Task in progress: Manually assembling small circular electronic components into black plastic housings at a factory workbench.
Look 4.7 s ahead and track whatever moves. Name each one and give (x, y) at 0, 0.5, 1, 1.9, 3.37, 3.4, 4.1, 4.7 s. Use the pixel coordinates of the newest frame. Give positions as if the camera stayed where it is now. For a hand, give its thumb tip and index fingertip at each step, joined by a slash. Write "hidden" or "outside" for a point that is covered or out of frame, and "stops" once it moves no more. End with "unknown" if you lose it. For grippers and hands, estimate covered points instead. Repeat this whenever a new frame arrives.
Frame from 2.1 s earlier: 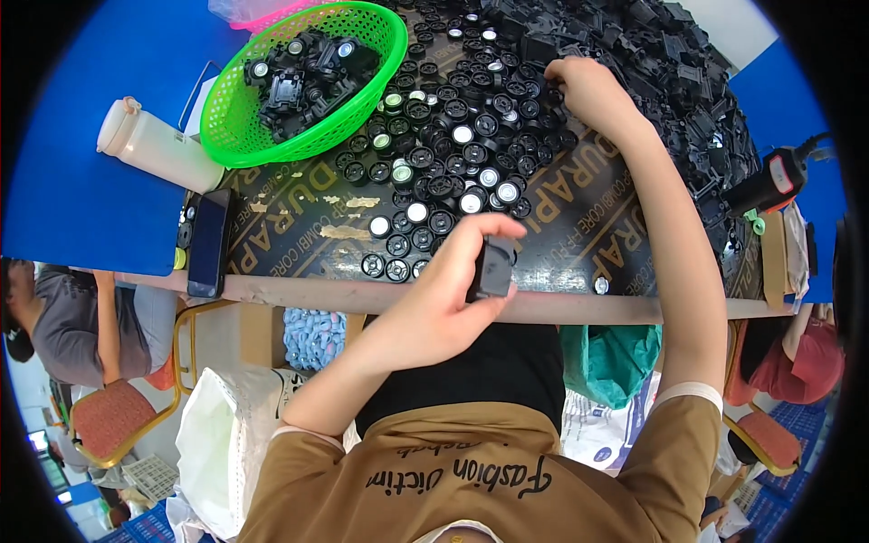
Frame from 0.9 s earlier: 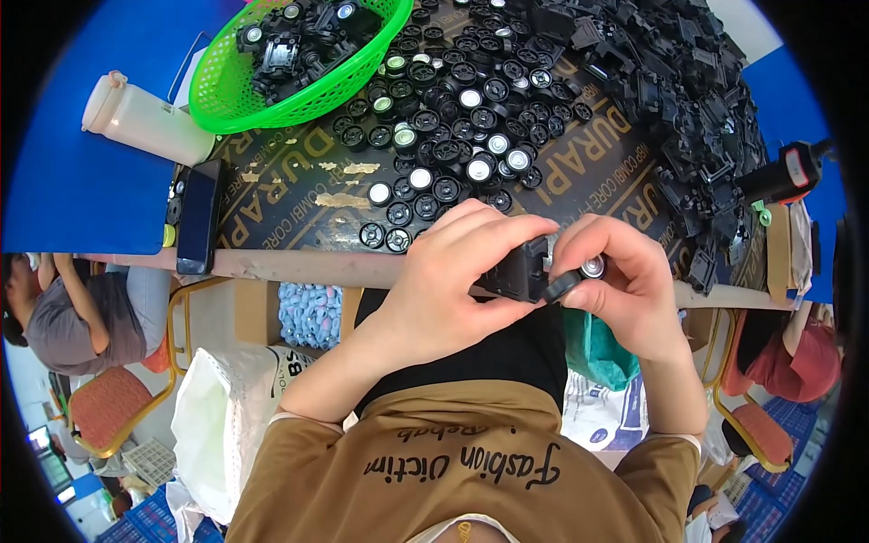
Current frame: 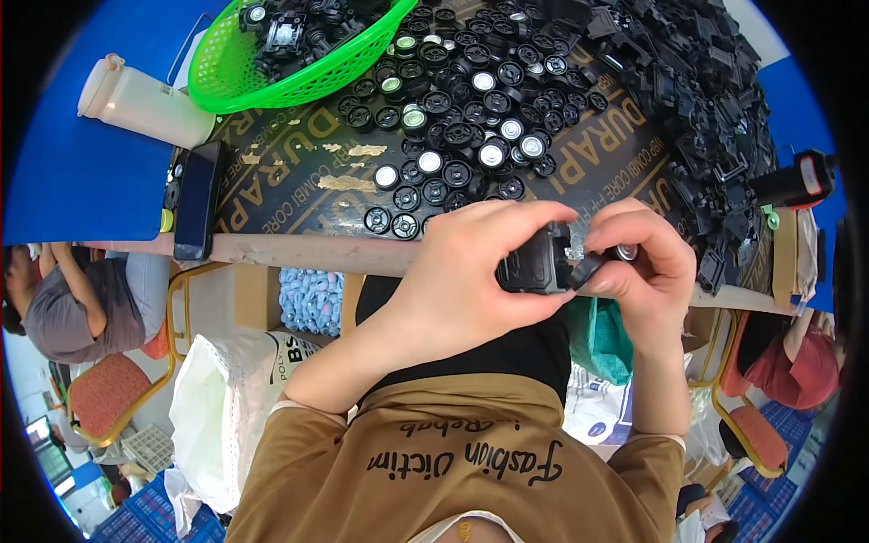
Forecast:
black plastic housing: (535, 261) (544, 288) (496, 185) (522, 223) hidden hidden hidden hidden
black plastic housing: hidden hidden hidden hidden (610, 28) (611, 38) (464, 172) (427, 181)
black plastic housing: hidden hidden hidden hidden (626, 71) (627, 91) (619, 176) hidden
black wheel with silver hub: (585, 270) (560, 281) (499, 128) (516, 162) hidden hidden hidden hidden
black wheel with silver hub: (625, 251) (594, 257) (606, 218) (530, 281) hidden hidden hidden hidden
left hand: (554, 290)/(568, 214) (544, 300)/(567, 240) (473, 124)/(519, 111) (468, 149)/(530, 136) (515, 170)/(507, 109) (521, 171)/(505, 94) (444, 140)/(469, 115) (396, 165)/(449, 160)
right hand: (578, 278)/(591, 244) (553, 277)/(559, 240) (593, 236)/(623, 175) (528, 269)/(549, 231) (632, 87)/(626, 31) (640, 113)/(629, 49) (636, 178)/(643, 148) (561, 151)/(538, 128)

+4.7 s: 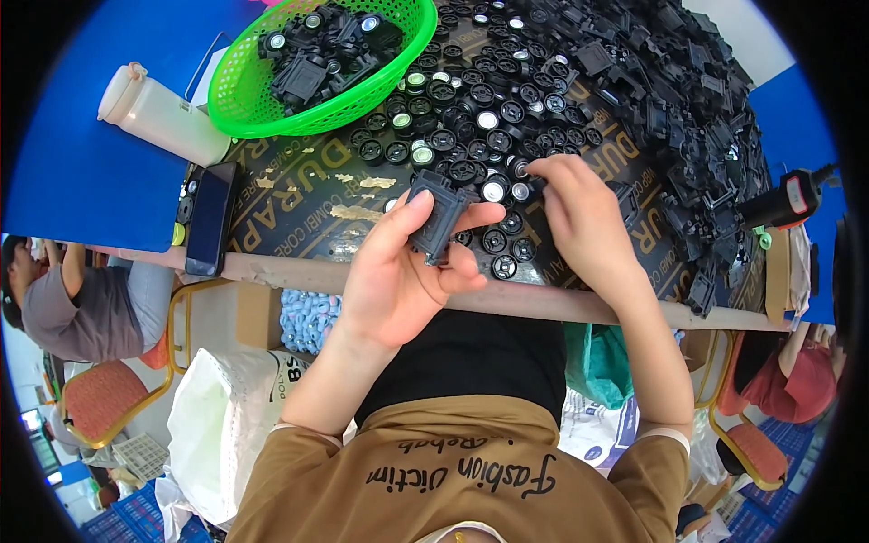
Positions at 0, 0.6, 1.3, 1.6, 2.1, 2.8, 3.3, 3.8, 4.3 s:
black plastic housing: (434, 216) (477, 204) (503, 288) (510, 313) (488, 258) (498, 198) (520, 217) (509, 227) hidden
black wheel with silver hub: (521, 168) (572, 147) (560, 293) (548, 313) (523, 248) (490, 163) (511, 171) (489, 178) hidden
black wheel with silver hub: hidden (590, 184) (580, 243) (570, 284) (556, 290) (579, 221) (522, 265) (523, 267) hidden
left hand: (407, 200)/(454, 198) (472, 224)/(475, 160) (537, 338)/(538, 226) (536, 353)/(552, 250) (533, 292)/(518, 184) (464, 157)/(499, 151) (474, 163)/(523, 162) (466, 183)/(501, 154) (439, 28)/outside
right hand: (557, 186)/(536, 164) (588, 144)/(558, 136) (568, 295)/(560, 258) (536, 313)/(542, 273) (554, 237)/(524, 271) (610, 210)/(569, 185) (522, 274)/(523, 253) (511, 266)/(567, 260) (612, 233)/(642, 195)

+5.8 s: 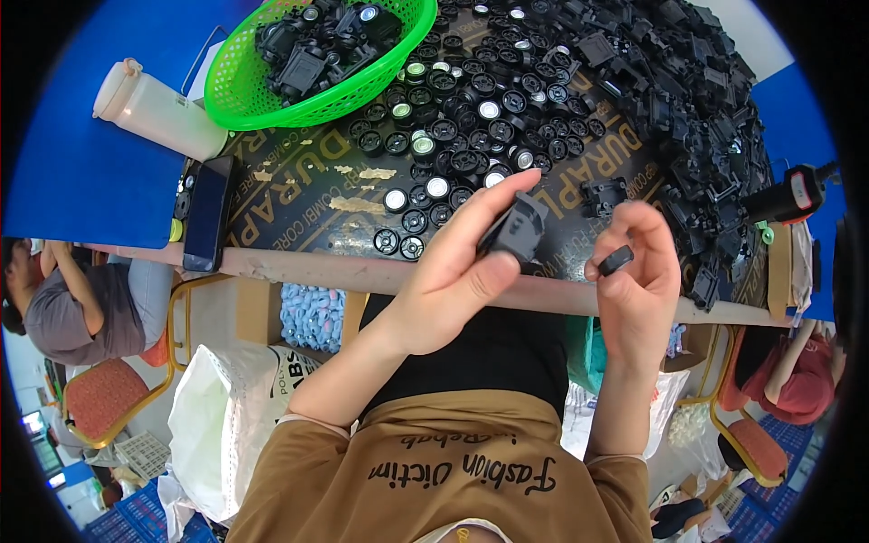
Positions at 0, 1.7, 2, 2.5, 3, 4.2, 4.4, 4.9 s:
black plastic housing: (513, 231) (559, 312) (544, 303) (478, 203) (493, 197) hidden hidden hidden
black plastic housing: (604, 197) (604, 197) (604, 197) (604, 197) (604, 197) (604, 197) (596, 193) (500, 234)
black wheel with silver hub: (615, 261) (577, 310) (553, 299) (475, 167) (492, 158) hidden hidden hidden
black wheel with silver hub: hidden hidden hidden (571, 144) (531, 274) hidden hidden hidden
left hand: (520, 259)/(526, 176) (537, 321)/(583, 253) (533, 325)/(572, 242) (438, 158)/(486, 158) (457, 141)/(502, 152) outside (533, 200)/(515, 101) (535, 295)/(515, 212)
right hand: (600, 273)/(623, 208) (568, 318)/(573, 227) (553, 300)/(554, 246) (581, 154)/(572, 133) (525, 281)/(535, 263) (621, 205)/(625, 167) (598, 221)/(610, 180) (590, 137)/(586, 116)

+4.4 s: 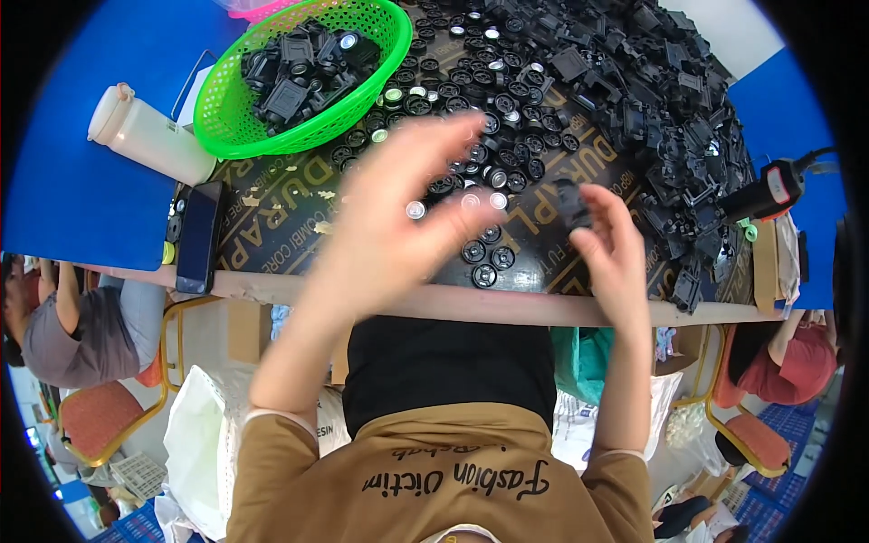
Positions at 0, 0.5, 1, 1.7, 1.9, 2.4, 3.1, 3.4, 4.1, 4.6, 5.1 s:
black plastic housing: (565, 208) (465, 255) (485, 265) (509, 310) (512, 319) (448, 229) (481, 252) (471, 265) hidden hidden hidden
black plastic housing: hidden hidden hidden hidden hidden hidden hidden hidden hidden (611, 54) (402, 220)
black wheel with silver hub: hidden hidden (586, 174) (536, 310) (530, 312) (451, 187) (484, 197) (475, 212) hidden hidden hidden
black wheel with silver hub: hidden hidden (593, 194) (560, 284) (552, 285) (551, 250) (503, 296) (504, 299) hidden hidden hidden
left hand: (501, 219)/(480, 124) (508, 310)/(486, 231) (529, 295)/(516, 225) (521, 321)/(532, 266) (514, 322)/(532, 273) (417, 167)/(469, 173) (447, 184)/(500, 189) (460, 213)/(490, 189) (336, 34)/outside (459, 197)/(472, 172) (447, 213)/(442, 189)
right hand: (573, 233)/(582, 193) (563, 151)/(558, 131) (591, 157)/(572, 162) (523, 317)/(523, 257) (523, 317)/(514, 281) (543, 257)/(568, 207) (508, 295)/(536, 283) (492, 295)/(510, 263) (606, 81)/(595, 48) (621, 80)/(619, 35) (554, 264)/(549, 208)

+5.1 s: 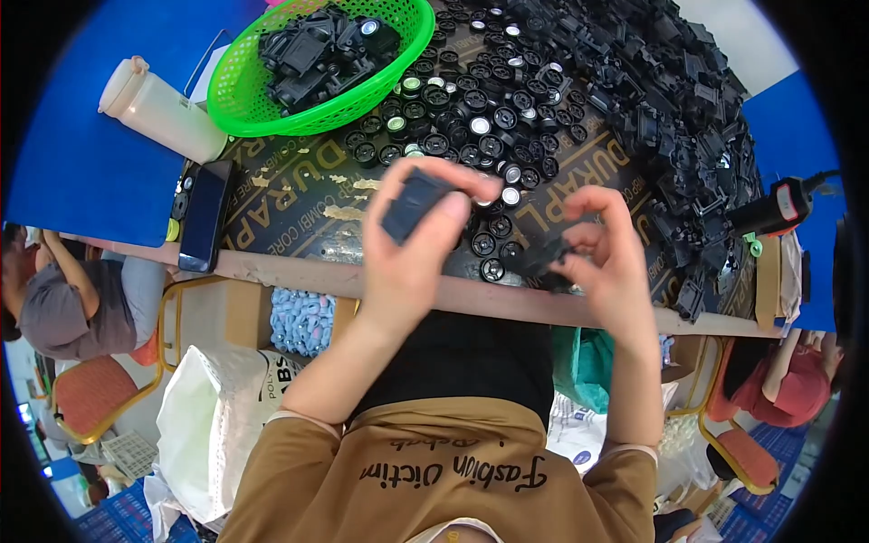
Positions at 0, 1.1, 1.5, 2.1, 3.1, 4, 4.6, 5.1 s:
black plastic housing: (418, 208) (465, 263) (490, 266) (507, 311) (498, 227) (374, 59) hidden hidden
black plastic housing: (543, 263) (564, 236) (564, 236) (564, 236) (564, 236) (564, 260) (568, 245) (485, 271)
black wheel with silver hub: hidden (541, 165) (532, 271) (521, 298) (497, 184) hidden hidden hidden
black wheel with silver hub: hidden hidden (559, 261) hidden (506, 290) hidden hidden hidden
left hand: (464, 203)/(460, 179) (506, 296)/(494, 232) (530, 313)/(522, 222) (524, 331)/(519, 259) (450, 167)/(515, 172) (457, 115)/(437, 59) (550, 322)/(513, 190) (527, 303)/(512, 257)
right hand: (562, 263)/(562, 208) (551, 176)/(543, 160) (536, 276)/(535, 233) (521, 301)/(496, 272) (498, 314)/(505, 285) (555, 268)/(579, 228) (564, 258)/(593, 225) (569, 136)/(568, 111)

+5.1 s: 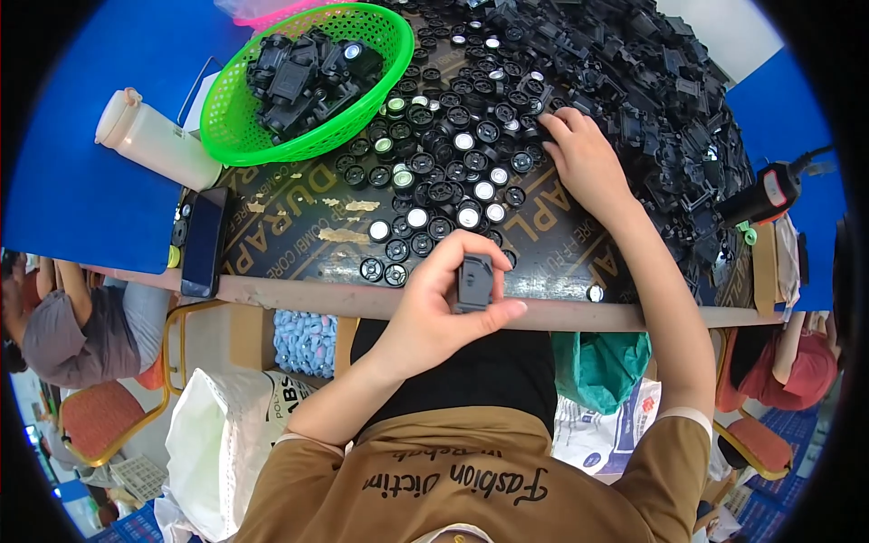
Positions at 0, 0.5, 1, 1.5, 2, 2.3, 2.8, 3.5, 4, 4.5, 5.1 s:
black plastic housing: (474, 282) (490, 283) (499, 292) (519, 328) (475, 251) (494, 244) (500, 275) (502, 274) (441, 206) hidden hidden
black wheel with silver hub: hidden (572, 148) (536, 292) (539, 318) (488, 216) (491, 207) (491, 225) (496, 224) hidden hidden hidden
black wheel with silver hub: hidden hidden (573, 284) (567, 271) (562, 260) (516, 304) (517, 311) (511, 320) hidden hidden hidden
left hand: (517, 310)/(500, 267) (536, 327)/(513, 249) (535, 332)/(514, 253) (537, 341)/(537, 279) (461, 191)/(510, 210) (448, 185)/(507, 200) (444, 215)/(504, 207) (448, 208)/(516, 204) (467, 189)/(454, 152) (463, 207)/(467, 193) (440, 199)/(446, 193)
right hand: (554, 141)/(551, 117) (573, 145)/(562, 140) (537, 298)/(538, 261) (533, 317)/(524, 281) (551, 275)/(563, 234) (518, 313)/(525, 301) (505, 306)/(521, 285) (513, 308)/(525, 279) (508, 288)/(522, 242) (595, 54)/(599, 34) (574, 108)/(583, 81)

